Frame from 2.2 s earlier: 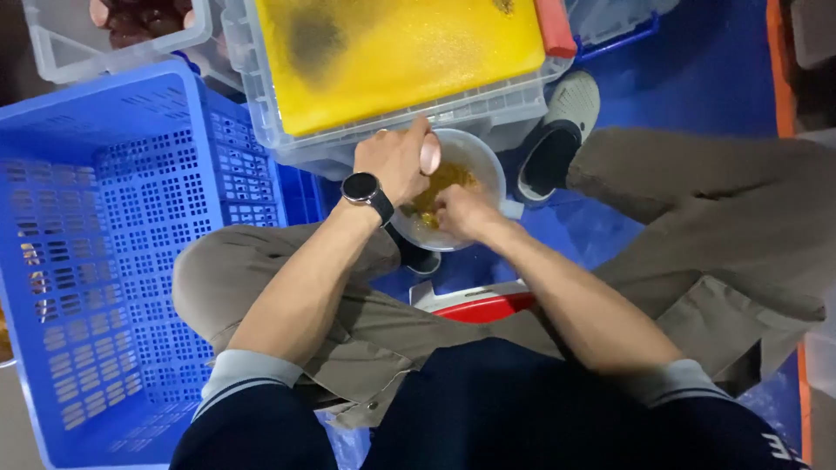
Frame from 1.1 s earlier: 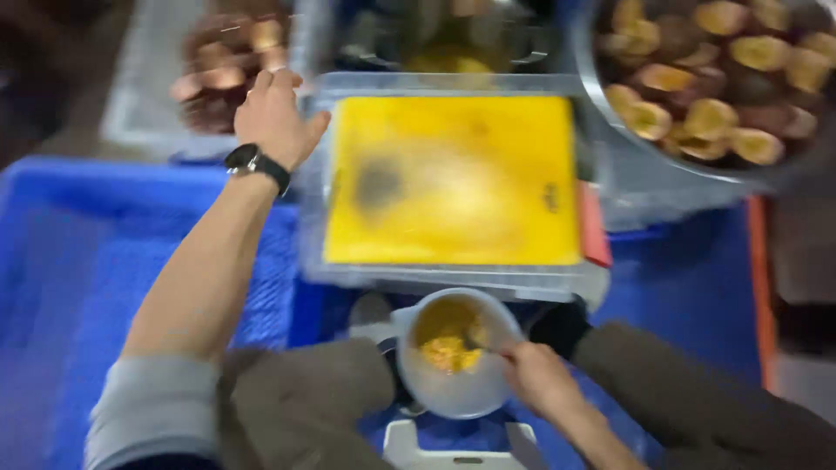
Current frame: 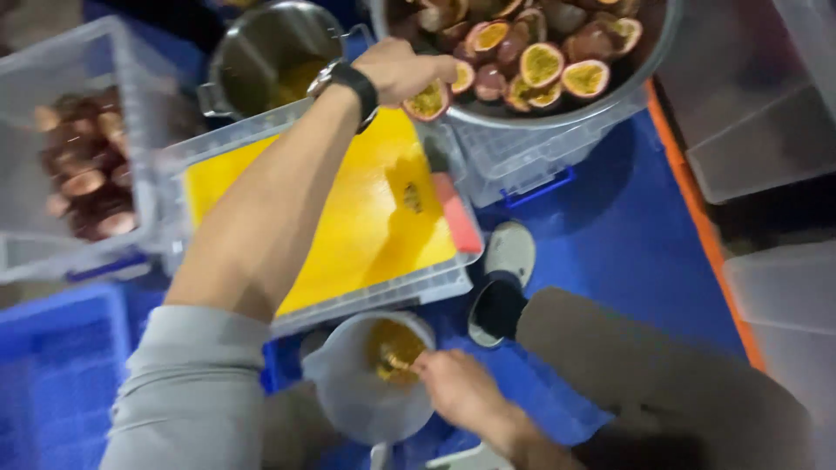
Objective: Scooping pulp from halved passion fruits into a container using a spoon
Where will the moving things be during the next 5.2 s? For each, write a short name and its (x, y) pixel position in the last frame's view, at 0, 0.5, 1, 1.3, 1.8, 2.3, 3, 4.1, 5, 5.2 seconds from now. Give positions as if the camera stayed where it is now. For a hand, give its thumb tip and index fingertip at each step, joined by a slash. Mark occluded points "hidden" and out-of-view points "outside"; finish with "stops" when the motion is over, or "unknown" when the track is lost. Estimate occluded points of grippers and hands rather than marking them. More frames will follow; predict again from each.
metal spoon: (400, 363) (347, 395) (342, 415) (356, 400) (361, 392) (368, 382) (372, 391) (382, 386) (374, 386) (382, 396)
passion fruit half: (426, 99) (290, 372) (344, 371) (349, 371) (350, 374) (345, 383) (361, 369) (348, 346) (359, 344) (361, 349)
left hand: (457, 74)/(415, 84) (291, 350)/(298, 358) (347, 352)/(351, 355) (348, 355)/(348, 353) (349, 357)/(345, 354) (337, 372)/(338, 355) (356, 361)/(352, 363) (347, 348)/(352, 338) (355, 347)/(355, 330) (361, 351)/(354, 333)
right hand: (424, 376)/(417, 377) (384, 417)/(380, 410) (360, 421)/(375, 420) (377, 406)/(386, 405) (383, 403)/(389, 403) (383, 398)/(391, 400) (393, 400)/(400, 400) (401, 397)/(403, 404) (390, 399)/(399, 402) (395, 405)/(405, 411)

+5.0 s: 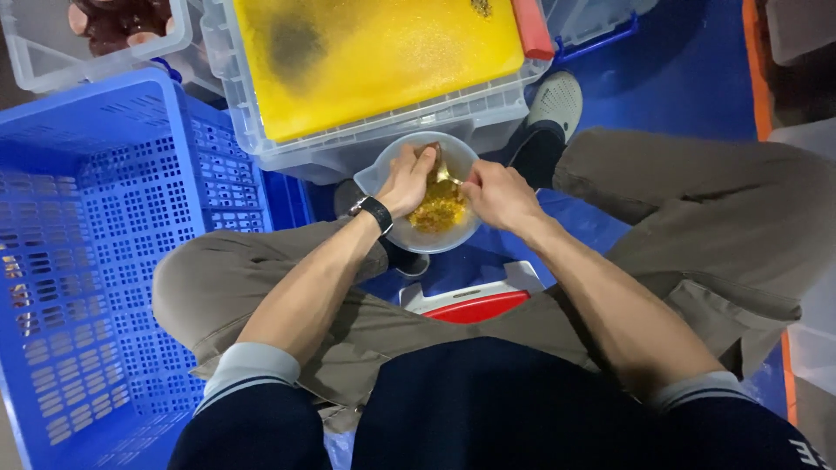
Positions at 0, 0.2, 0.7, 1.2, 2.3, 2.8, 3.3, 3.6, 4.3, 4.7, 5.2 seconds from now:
passion fruit half: (430, 157) (428, 167) (432, 169) (423, 175) (426, 176) (431, 173) (430, 161) (433, 155) (434, 146) (437, 145) (430, 143)
left hand: (432, 148)/(424, 149) (433, 159)/(420, 156) (434, 154)/(413, 155) (412, 147)/(424, 185) (424, 143)/(423, 160) (430, 147)/(421, 148) (425, 146)/(435, 155) (429, 143)/(438, 147) (431, 139)/(441, 135) (432, 135)/(443, 132) (429, 138)/(437, 128)
right hand: (466, 189)/(472, 195) (472, 193)/(478, 202) (469, 186)/(478, 192) (477, 185)/(485, 190) (464, 193)/(469, 195) (467, 197)/(474, 205) (471, 201)/(471, 211) (462, 192)/(466, 204) (459, 191)/(454, 209) (466, 181)/(463, 205) (475, 198)/(479, 214)

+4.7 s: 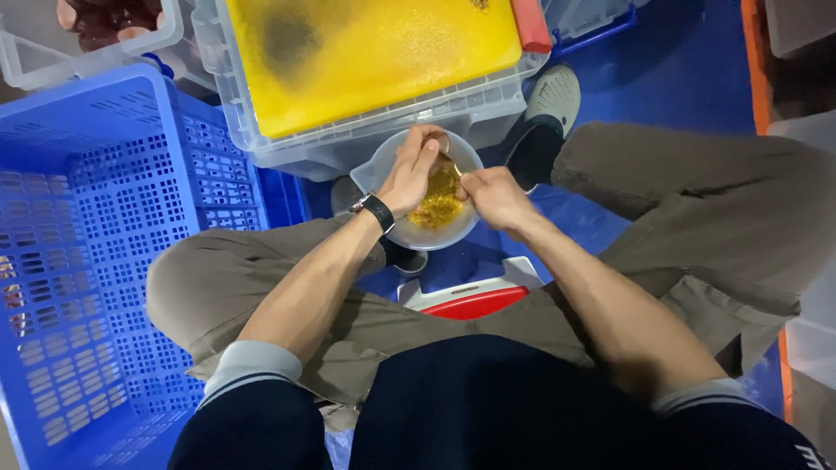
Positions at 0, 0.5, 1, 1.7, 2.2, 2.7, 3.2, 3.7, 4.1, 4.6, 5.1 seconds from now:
metal spoon: (453, 166) (458, 191) (462, 171) (441, 191) (428, 204) (447, 200) (450, 204) (435, 219) (437, 218) (447, 201) (456, 183)
passion fruit half: (438, 144) (430, 142) (428, 147) (411, 149) (399, 150) (408, 152) (245, 30) hidden hidden hidden hidden
left hand: (433, 134)/(443, 131) (429, 137)/(437, 127) (434, 147)/(436, 133) (411, 191)/(405, 175) (407, 152)/(400, 142) (403, 131)/(404, 130) (190, 12)/(235, 12) (107, 27)/(76, 11) outside outside outside
right hand: (466, 180)/(462, 205) (475, 197)/(478, 214) (480, 183)/(484, 196) (419, 221)/(414, 229) (449, 208)/(449, 212) (471, 192)/(474, 199) (483, 216)/(483, 210) (469, 226)/(472, 226) (467, 225)/(464, 220) (462, 217)/(460, 216) (488, 197)/(481, 197)

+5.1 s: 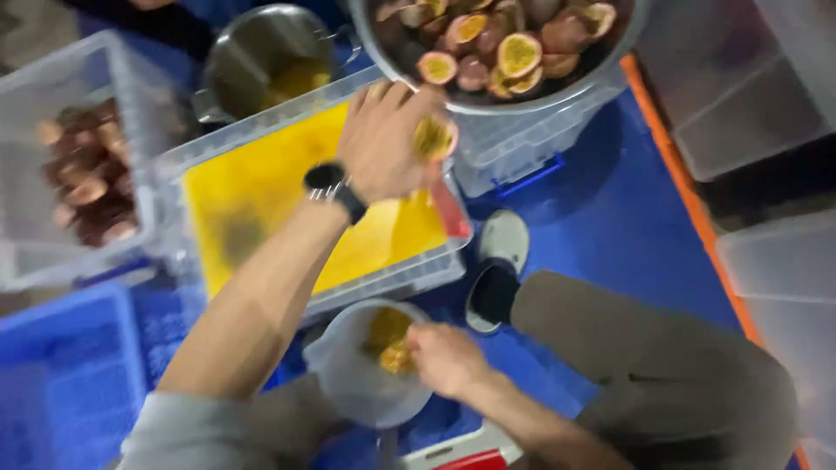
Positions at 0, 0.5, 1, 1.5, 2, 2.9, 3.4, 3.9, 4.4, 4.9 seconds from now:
metal spoon: (385, 345) (363, 345) (344, 367) (350, 364) (350, 365) (353, 364) (358, 362) (364, 345) (359, 348) (360, 356)
passion fruit half: (434, 138) (281, 353) (325, 358) (339, 355) (338, 357) (344, 358) (343, 353) (340, 348) (343, 342) (345, 342)
left hand: (431, 168)/(440, 106) (302, 372)/(287, 322) (337, 380)/(328, 336) (343, 378)/(336, 338) (346, 377)/(339, 336) (346, 376)/(338, 344) (342, 363)/(335, 332) (338, 366)/(334, 335) (341, 364)/(336, 323) (342, 355)/(335, 318)
right hand: (417, 358)/(414, 355) (386, 366)/(392, 366) (373, 376)/(379, 386) (372, 371)/(384, 378) (371, 375)/(384, 384) (371, 370)/(385, 379) (378, 377)/(389, 395) (389, 360)/(397, 377) (380, 356)/(391, 378) (378, 370)/(389, 385)

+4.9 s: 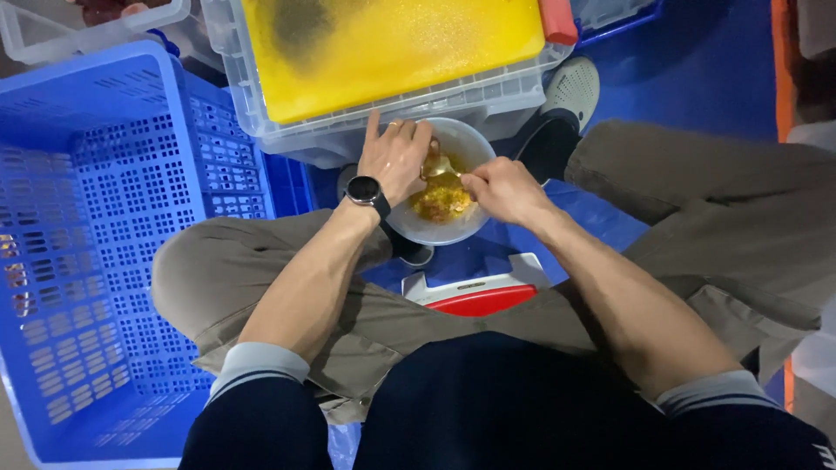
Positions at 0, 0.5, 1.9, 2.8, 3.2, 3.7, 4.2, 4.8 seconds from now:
metal spoon: (448, 168) (453, 169) (458, 169) (472, 172) (476, 180) (479, 172) (468, 175) (471, 195)
left hand: (418, 180)/(422, 134) (419, 177)/(426, 141) (422, 185)/(420, 155) (425, 185)/(420, 151) (409, 181)/(418, 140) (414, 188)/(411, 139) outside outside
right hand: (467, 181)/(472, 201) (464, 181)/(467, 205) (479, 173)/(488, 184) (483, 175)/(498, 193) (508, 180)/(509, 187) (496, 182)/(500, 180) (492, 189)/(498, 192) (489, 210)/(485, 202)

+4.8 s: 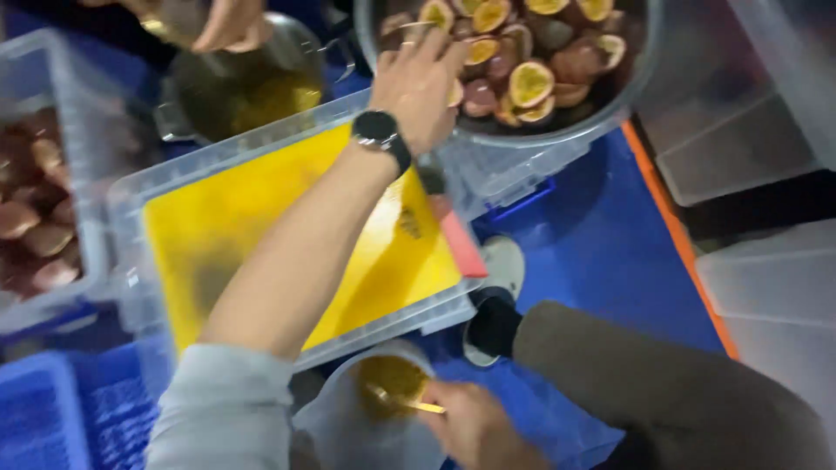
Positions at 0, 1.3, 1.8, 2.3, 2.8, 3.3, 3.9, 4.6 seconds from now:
metal spoon: (408, 402) (381, 355) (354, 398) (360, 389) (365, 392) (365, 408) (369, 412) (370, 402)
passion fruit half: (452, 93) (299, 348) (337, 383) (349, 366) (354, 371) stops
left hand: (440, 99)/(464, 43) (309, 391)/(286, 338) (337, 433)/(339, 373) (344, 411)/(335, 366) (343, 404)/(341, 362) (343, 405)/(347, 363) (355, 417)/(349, 378) (357, 416)/(347, 371)
right hand: (428, 418)/(424, 407) (415, 380)/(414, 380) (387, 410)/(392, 420) (383, 399)/(389, 404) (391, 411)/(394, 421) (396, 418)/(391, 436) (406, 426)/(401, 417) (392, 406)/(402, 416)

